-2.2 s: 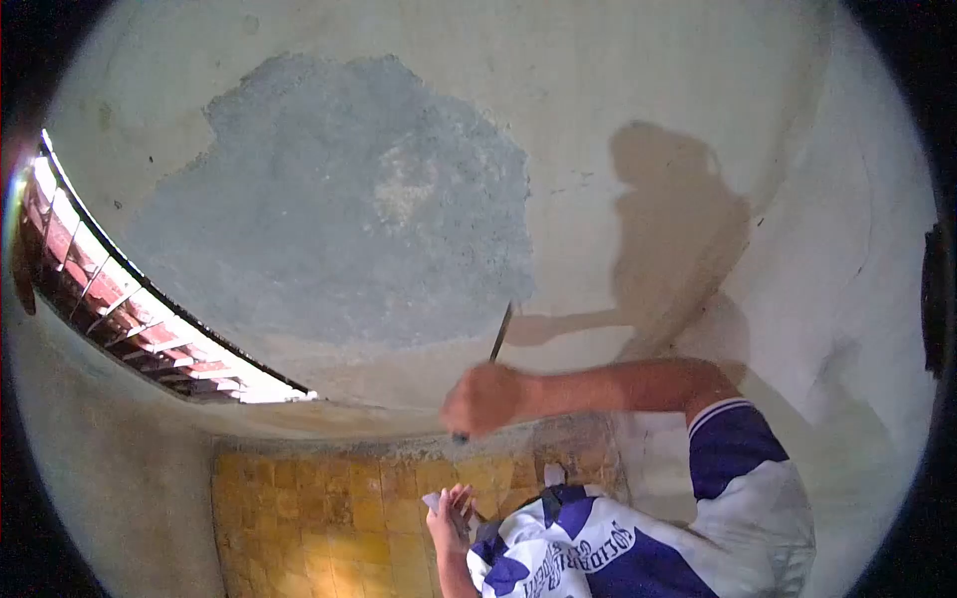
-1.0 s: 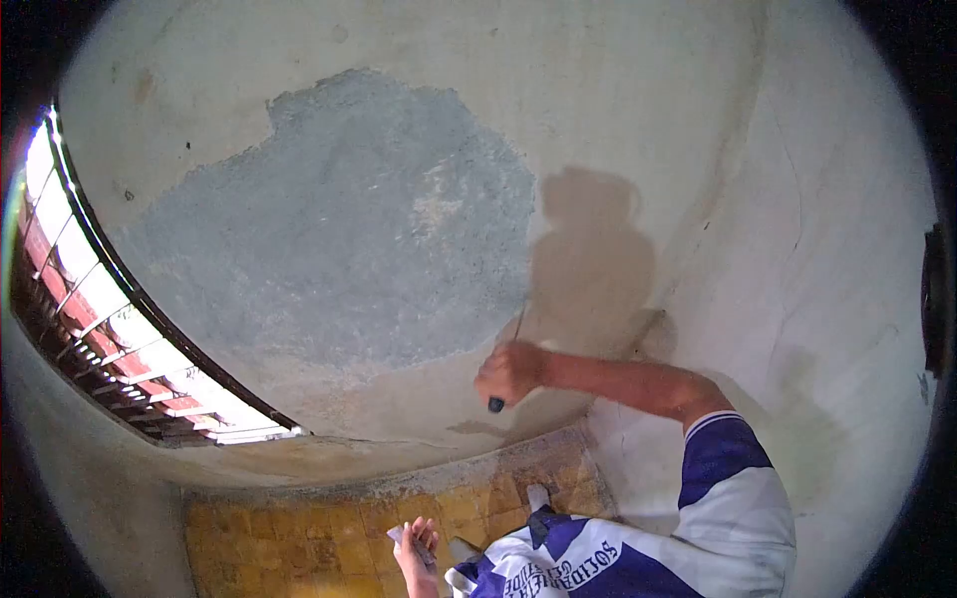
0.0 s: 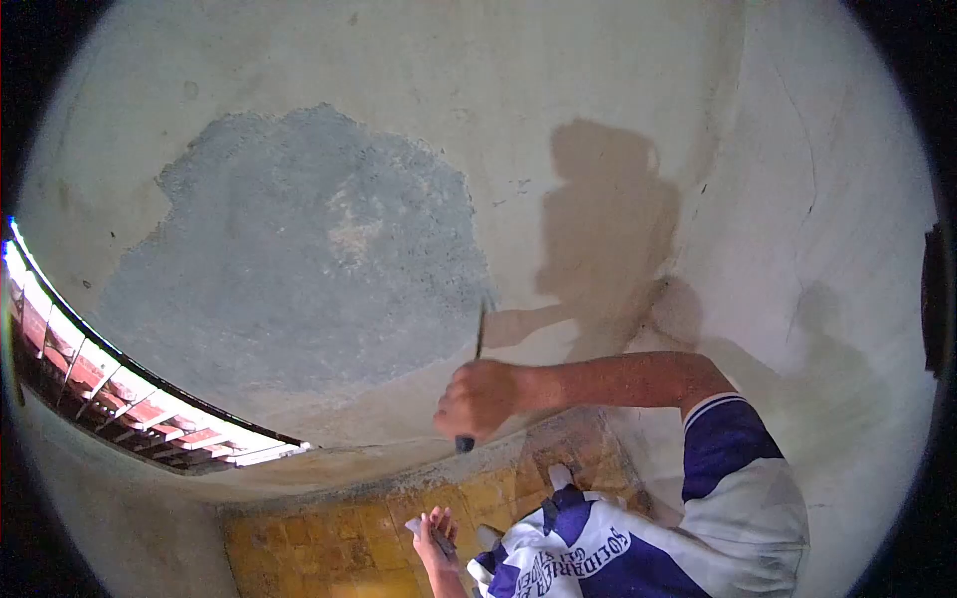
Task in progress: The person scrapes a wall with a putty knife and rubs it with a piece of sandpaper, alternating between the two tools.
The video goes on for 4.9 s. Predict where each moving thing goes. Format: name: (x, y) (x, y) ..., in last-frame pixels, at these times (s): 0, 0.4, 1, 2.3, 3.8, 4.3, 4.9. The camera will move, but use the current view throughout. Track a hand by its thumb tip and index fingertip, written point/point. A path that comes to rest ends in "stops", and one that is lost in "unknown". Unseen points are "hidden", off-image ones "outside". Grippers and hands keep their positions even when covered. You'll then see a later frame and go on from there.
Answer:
putty knife with black handle: (476, 368) (461, 412) (453, 400) (439, 421) (420, 377) (450, 307) (418, 334)
folded piece of sandpaper: (431, 534) (437, 535) (423, 538) (418, 550) stops
left hand: (421, 517)/(426, 516) (430, 517)/(433, 516) (418, 521)/(423, 520) (411, 533)/(417, 532) (405, 534)/(410, 532) (409, 528)/(414, 528) (404, 533)/(403, 528)
right hand: (457, 436)/(458, 427) (457, 478)/(459, 464) (449, 474)/(450, 462) (433, 474)/(437, 463) (419, 448)/(413, 436) (422, 413)/(426, 399) (399, 408)/(402, 393)

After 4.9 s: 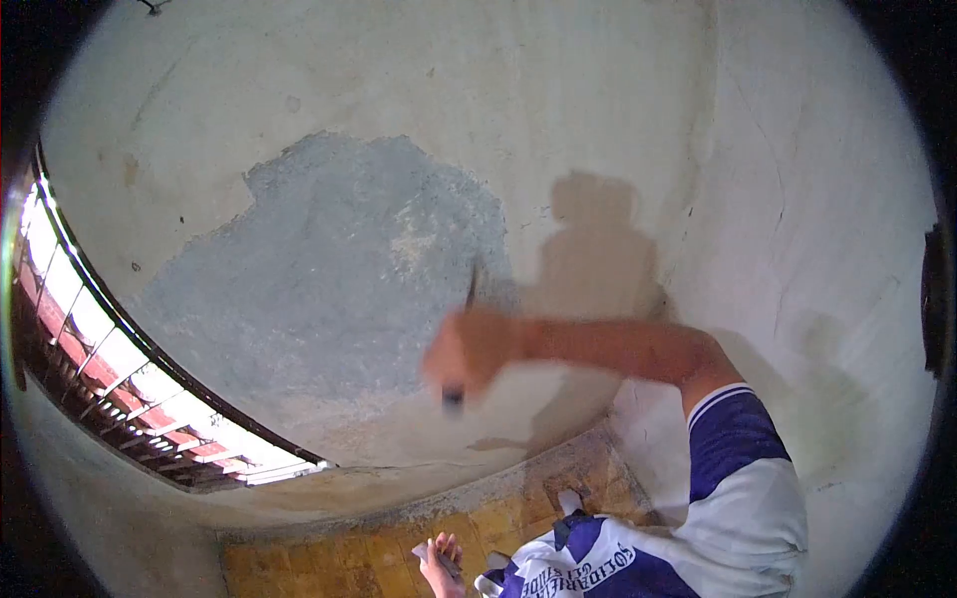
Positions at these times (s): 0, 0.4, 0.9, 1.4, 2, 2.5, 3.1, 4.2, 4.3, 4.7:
putty knife with black handle: (465, 326) (506, 267) (467, 355) (515, 418) (578, 459) (503, 400) (495, 272) (498, 398) (506, 424) (517, 509)
folded piece of sandpaper: (435, 558) (431, 549) (434, 544) (426, 556) (412, 529) (455, 530) (469, 514) (457, 524) (454, 526) (446, 532)
left hand: (428, 539)/(425, 538) (425, 531)/(428, 528) (431, 525)/(433, 520) (406, 548)/(415, 538) (411, 522)/(408, 519) (451, 526)/(446, 522) (464, 511)/(456, 506) (451, 520)/(448, 516) (448, 520)/(445, 517) (441, 526)/(439, 522)
right hand: (447, 390)/(451, 376) (471, 343)/(474, 328) (457, 429)/(460, 421) (500, 437)/(509, 423) (553, 459)/(566, 464) (461, 419)/(497, 412) (435, 328)/(459, 328) (472, 454)/(477, 445) (481, 474)/(483, 468) (503, 508)/(520, 509)

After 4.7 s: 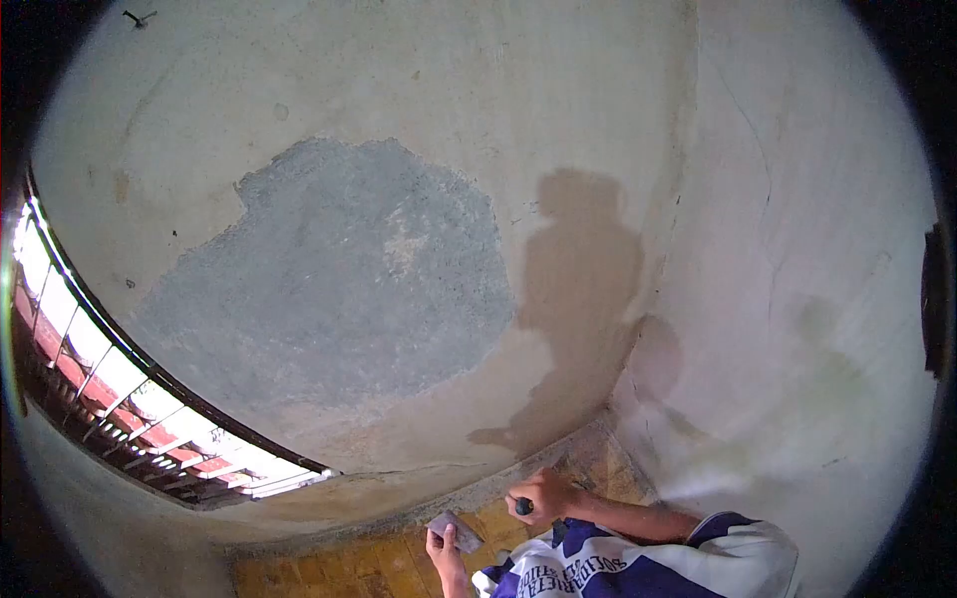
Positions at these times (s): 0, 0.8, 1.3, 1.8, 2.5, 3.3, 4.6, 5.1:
putty knife with black handle: (525, 504) (525, 521) (494, 372) (501, 324) (494, 281) (477, 298) (551, 445) (592, 407)
folded piece of sandpaper: (455, 532) (446, 538) (451, 532) (463, 525) (457, 524) (457, 530) (471, 507) (471, 393)
left hand: (450, 526)/(448, 523) (443, 533)/(439, 528) (447, 528)/(443, 524) (458, 521)/(452, 517) (454, 520)/(451, 515) (451, 526)/(447, 522) (469, 505)/(457, 502) (468, 404)/(461, 392)
right hand: (510, 503)/(528, 503) (513, 523)/(521, 520) (464, 434)/(470, 422) (475, 389)/(482, 380) (454, 356)/(462, 344) (441, 364)/(453, 346) (542, 459)/(544, 453) (576, 420)/(583, 414)

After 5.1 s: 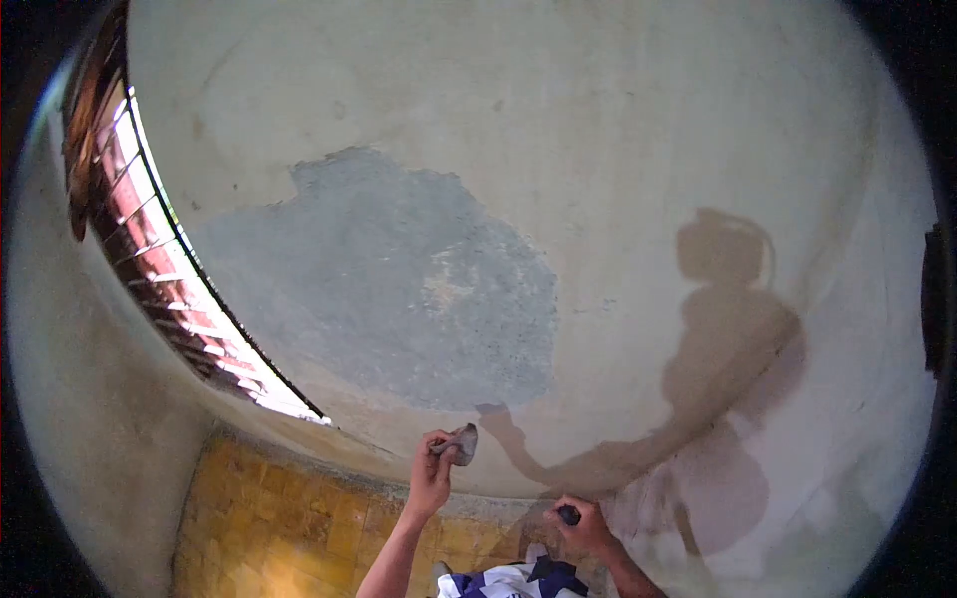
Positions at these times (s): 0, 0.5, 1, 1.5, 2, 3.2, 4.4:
putty knife with black handle: (568, 514) (533, 519) (335, 382) (245, 246) (249, 336) (455, 402) (493, 349)
folded piece of sandpaper: (461, 444) (443, 524) (374, 517) (306, 492) (305, 489) (390, 493) (384, 505)
left hand: (452, 451)/(452, 439) (443, 526)/(438, 513) (374, 517)/(368, 503) (305, 493)/(302, 479) (303, 490)/(303, 478) (388, 493)/(386, 481) (382, 506)/(377, 494)
right hand: (546, 517)/(557, 515) (507, 525)/(526, 522) (350, 417)/(372, 420) (240, 269)/(266, 292) (225, 445)/(253, 421) (409, 472)/(421, 459) (418, 440)/(444, 411)

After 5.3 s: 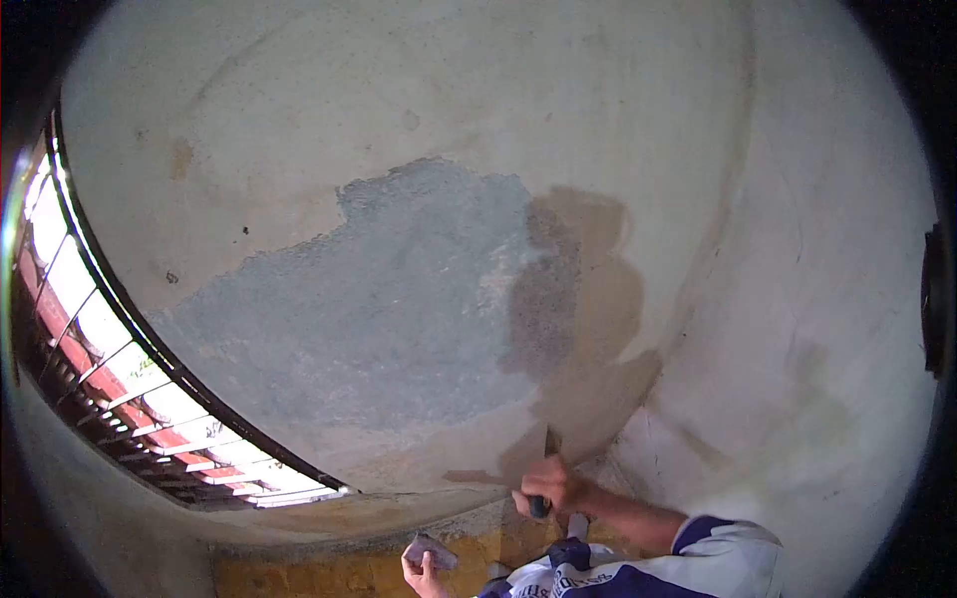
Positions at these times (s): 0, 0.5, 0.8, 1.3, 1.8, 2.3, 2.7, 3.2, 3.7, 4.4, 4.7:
putty knife with black handle: (546, 471) (526, 296) (546, 271) (552, 429) (604, 467) (637, 439) (634, 429) (616, 427) (541, 278) (536, 297) (569, 277)
folded piece of sandpaper: (429, 553) (427, 548) (436, 553) (447, 538) (502, 471) (606, 309) (519, 231) (525, 492) (451, 520) (418, 530) (430, 528)
left hand: (428, 552)/(415, 544) (423, 548)/(411, 537) (436, 555)/(425, 544) (449, 536)/(431, 526) (499, 470)/(490, 465) (608, 334)/(619, 305) (546, 257)/(556, 225) (529, 488)/(528, 480) (454, 523)/(457, 523) (416, 528)/(417, 521) (425, 524)/(426, 517)
right hand: (521, 509)/(530, 502) (482, 377)/(488, 378) (503, 351)/(507, 342) (543, 504)/(555, 489) (602, 480)/(597, 466) (632, 452)/(627, 440) (628, 441)/(627, 433) (610, 423)/(603, 431) (521, 418)/(538, 366) (490, 383)/(515, 345) (512, 351)/(542, 332)

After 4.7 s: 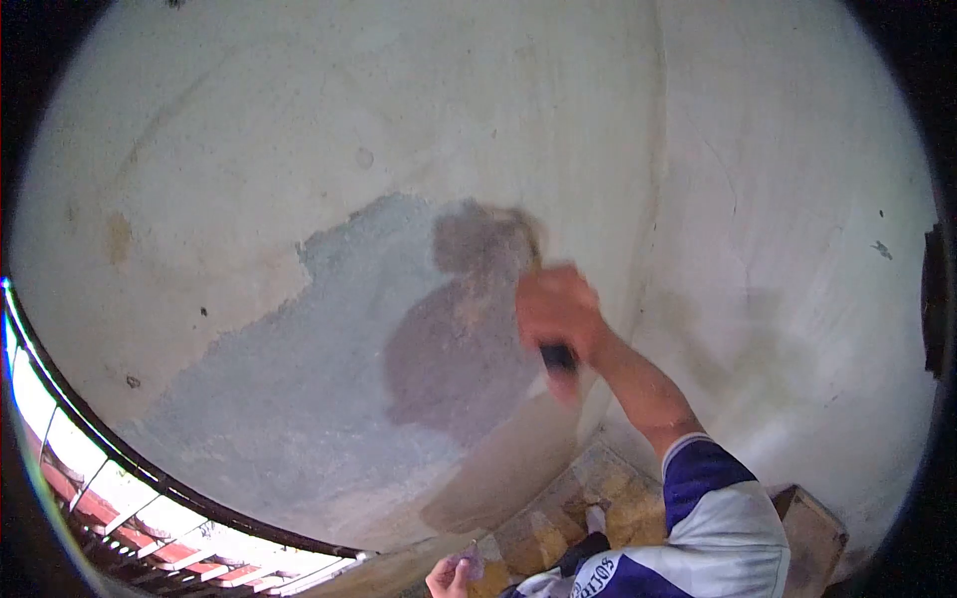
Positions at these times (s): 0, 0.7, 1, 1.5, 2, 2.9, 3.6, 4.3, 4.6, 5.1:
putty knife with black handle: (543, 284) (539, 326) (536, 317) (549, 351) (549, 339) (530, 337) (534, 327) (538, 296) stops
folded piece of sandpaper: (468, 565) (503, 541) (525, 531) (535, 533) (529, 536) (516, 532) (521, 534) (509, 538) (514, 531) (523, 526)
left hand: (463, 563)/(460, 556) (498, 536)/(500, 538) (520, 527)/(520, 528) (533, 532)/(526, 530) (526, 534)/(523, 532) (509, 530)/(513, 537) (516, 533)/(519, 534) (504, 540)/(505, 540) (510, 529)/(512, 531) (521, 528)/(521, 527)
right hand: (507, 369)/(531, 343) (574, 430)/(562, 375) (579, 443)/(561, 400) (596, 441)/(582, 404) (585, 440)/(573, 396) (558, 422)/(543, 375) (578, 440)/(561, 388) (565, 409)/(556, 354) (579, 412)/(570, 357) (570, 399)/(562, 356)

